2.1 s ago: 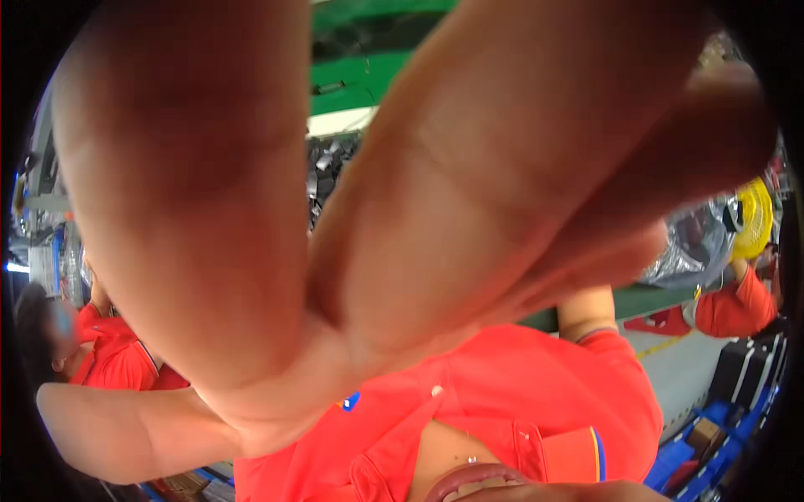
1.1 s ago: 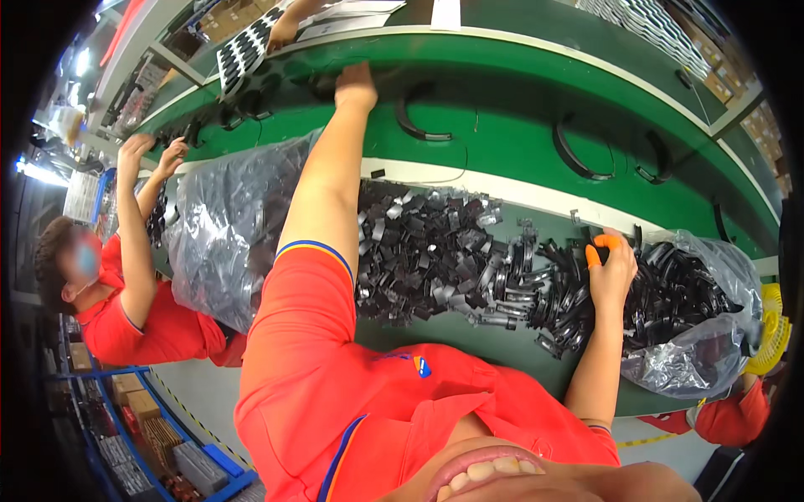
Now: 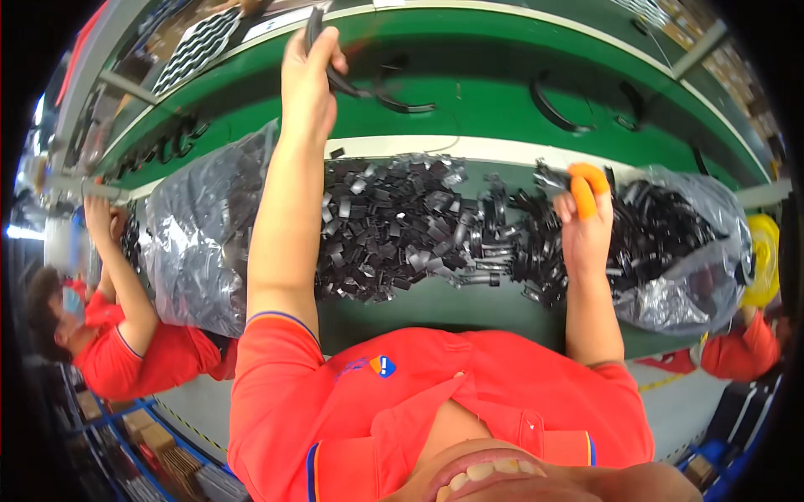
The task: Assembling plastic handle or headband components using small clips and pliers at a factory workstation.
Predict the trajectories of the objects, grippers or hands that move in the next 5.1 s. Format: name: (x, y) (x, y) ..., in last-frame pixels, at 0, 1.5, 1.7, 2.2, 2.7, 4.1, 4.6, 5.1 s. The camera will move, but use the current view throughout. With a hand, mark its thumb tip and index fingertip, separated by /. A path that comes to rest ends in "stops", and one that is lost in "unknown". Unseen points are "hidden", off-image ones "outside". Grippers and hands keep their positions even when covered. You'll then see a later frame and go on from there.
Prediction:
black headband with wire: (332, 75) (451, 250) (446, 245) (443, 249) (449, 218) (463, 235) (464, 244) (346, 225)
curved black plastic strip: (555, 178) (489, 206) (486, 206) (488, 205) (480, 203) hidden hidden hidden
left hand: (331, 32)/(333, 29) (448, 190)/(473, 194) (447, 183)/(470, 190) (450, 187)/(477, 192) (441, 184)/(463, 188) (471, 253)/(478, 218) (460, 235)/(483, 229) (266, 159)/(285, 122)
right hand: (580, 182)/(573, 166) (530, 185)/(509, 167) (529, 196)/(513, 181) (526, 200)/(517, 184) (538, 195)/(499, 188) (505, 203)/(496, 192) (517, 199)/(491, 193) (551, 169)/(560, 159)

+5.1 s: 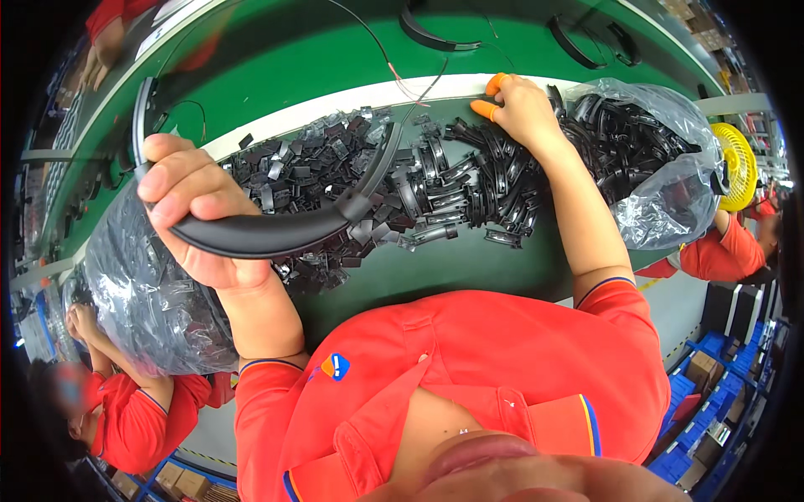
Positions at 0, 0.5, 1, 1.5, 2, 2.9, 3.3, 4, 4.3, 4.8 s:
black headband with wire: (258, 235) (307, 176) (363, 181) (388, 186) (379, 194) (383, 182) (366, 182) (452, 8) (507, 44) (507, 44)
black headband with wire: hidden (177, 111) (177, 111) (177, 111) (177, 111) (177, 111) (177, 111) (177, 111) (177, 111) (193, 86)
small black plastic clip: hidden (459, 101) (393, 165) hidden hidden hidden hidden hidden hidden hidden
left hand: (145, 194)/(149, 142) (329, 159)/(326, 117) (393, 182)/(377, 131) (414, 198)/(406, 153) (401, 198)/(400, 169) (446, 261)/(431, 201) (451, 244)/(437, 184) (401, 227)/(382, 173) (268, 87)/(269, 65) (184, 73)/(174, 84)
right hand: (489, 99)/(497, 88) (469, 103)/(451, 97) (409, 175)/(415, 145) (412, 154)/(390, 123) (398, 178)/(385, 145) (396, 259)/(385, 207) (394, 227)/(375, 200) (450, 55)/(434, 16) (464, 101)/(457, 59) (532, 148)/(529, 123)

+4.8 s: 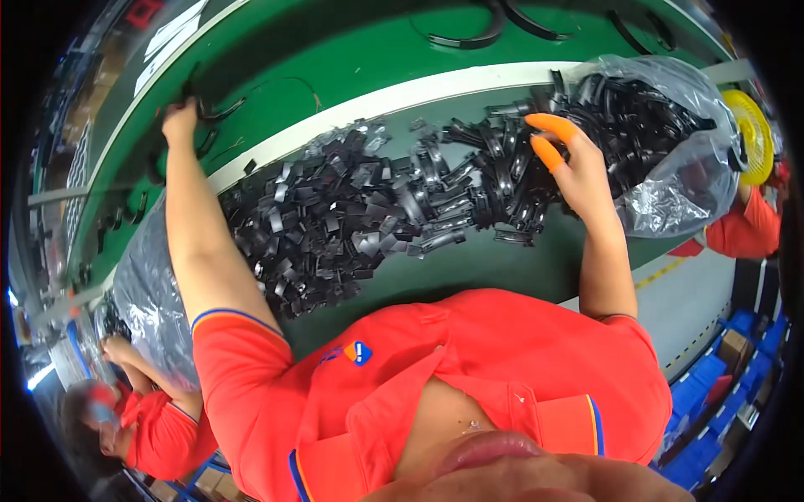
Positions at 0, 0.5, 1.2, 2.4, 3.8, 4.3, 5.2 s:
black headband with wire: (201, 110) (241, 161) (360, 217) (367, 245) (364, 255) (364, 254) (367, 242)
curved black plastic strip: hidden (509, 111) (406, 176) (392, 179) stops
left hand: (188, 100)/(181, 111) (186, 107)/(230, 61) (306, 173)/(346, 160) (330, 183)/(374, 168) (342, 179)/(375, 176) (334, 176)/(374, 170) (342, 183)/(374, 178)
right hand: (537, 144)/(531, 119) (510, 142)/(517, 134) (421, 174)/(404, 148) (465, 160)/(405, 178) (435, 125)/(424, 117) (444, 138)/(430, 122) (437, 127)/(427, 130)

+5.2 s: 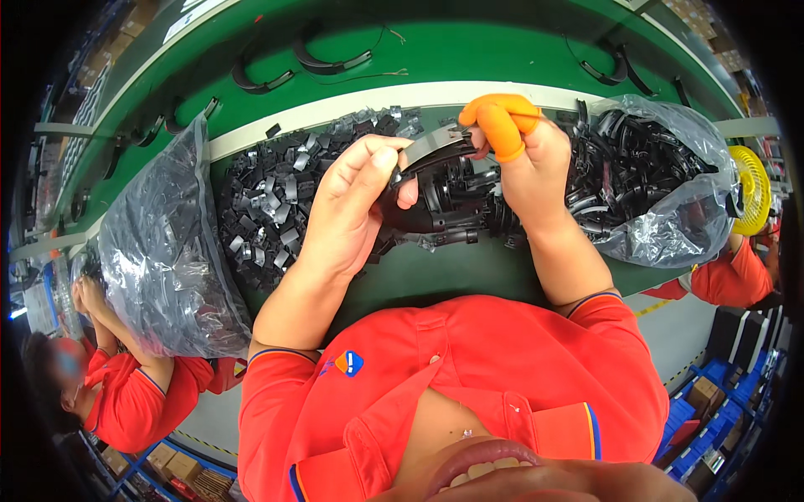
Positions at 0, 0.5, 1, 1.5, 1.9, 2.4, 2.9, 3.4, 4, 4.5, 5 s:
black headband with wire: (400, 213) (404, 198) (412, 211) (417, 210) (415, 224) (423, 228) (397, 186) (282, 211) (366, 165) (397, 160) (422, 186)
small black plastic clip: hidden hidden hidden hidden hidden (448, 125) (448, 125) (455, 120) (448, 113) (427, 154) hidden
left hand: (386, 150)/(415, 153) (390, 156)/(418, 163) (421, 180)/(409, 175) (434, 215)/(429, 180) (441, 239)/(447, 205) (449, 224)/(454, 193) (368, 181)/(403, 155) (153, 167)/(166, 135) (382, 156)/(385, 115) (416, 174)/(404, 120) (438, 198)/(437, 154)
right hand: (486, 116)/(471, 119) (484, 127)/(431, 140) (427, 169)/(421, 168) (460, 148)/(442, 157) (462, 152)/(442, 160) (466, 149)/(446, 157) (541, 84)/(506, 87) (452, 122)/(450, 107) (460, 114)/(446, 93) (448, 157)/(450, 129) (450, 148)/(421, 128)

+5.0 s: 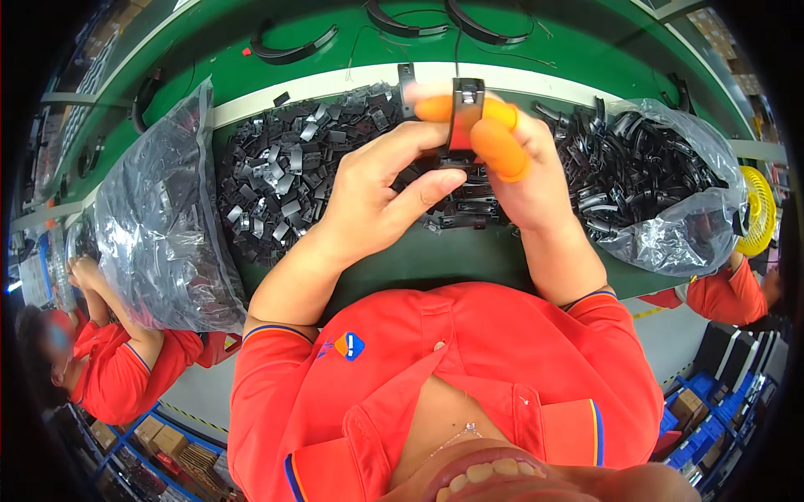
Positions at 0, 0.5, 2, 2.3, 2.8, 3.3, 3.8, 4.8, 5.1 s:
black headband with wire: (446, 161) (438, 163) (474, 140) (628, 26) (673, 88) stops
black headband with wire: (397, 29) (397, 29) (397, 29) (397, 29) (462, 15) (452, 39) (402, 170) (453, 183) (444, 188)
curved black plastic strip: hidden hidden hidden hidden hidden (535, 116) (601, 56) (453, 121) (447, 124)
left hand: (456, 177)/(458, 132) (454, 174)/(458, 146) (506, 224)/(496, 129) (448, 44)/(444, 26) outside unknown
right hand: (476, 126)/(445, 103) (452, 152)/(444, 123) (454, 178)/(459, 129) (584, 42)/(587, 23) (560, 76)/(564, 54) (532, 122)/(538, 102) (618, 89)/(613, 59) (485, 112)/(452, 95) (502, 102)/(461, 86)

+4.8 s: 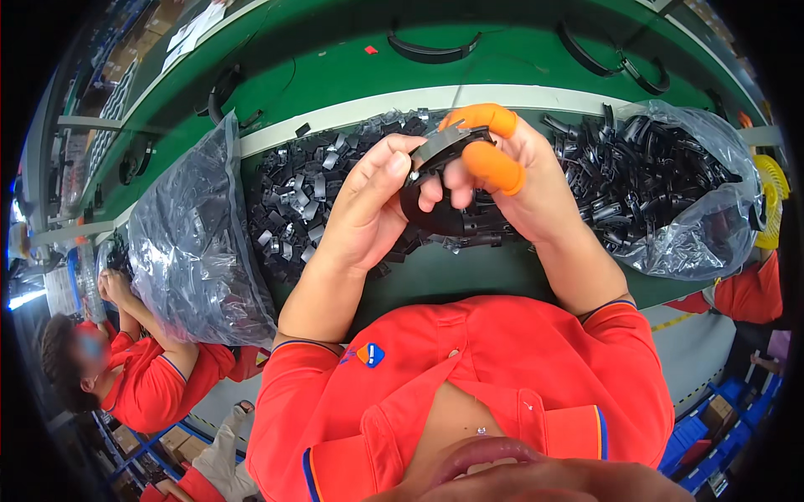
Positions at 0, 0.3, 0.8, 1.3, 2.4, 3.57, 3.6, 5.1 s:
black headband with wire: (425, 218) (420, 223) (430, 227) (427, 178) (441, 202) (291, 264) (297, 243) (452, 193)
curved black plastic strip: (452, 149) (447, 153) (462, 166) (459, 159) hidden hidden hidden hidden
left hand: (394, 154)/(429, 146) (395, 151)/(428, 149) (409, 156)/(437, 158) (410, 155)/(430, 154) (447, 217)/(450, 174) (176, 185)/(177, 167) (184, 187)/(202, 151) (467, 210)/(465, 167)
right hand: (479, 140)/(450, 124) (493, 129)/(458, 115) (490, 130)/(473, 128) (508, 123)/(450, 136) (474, 145)/(457, 154) (456, 113)/(445, 105) (462, 110)/(452, 102) (461, 172)/(442, 142)

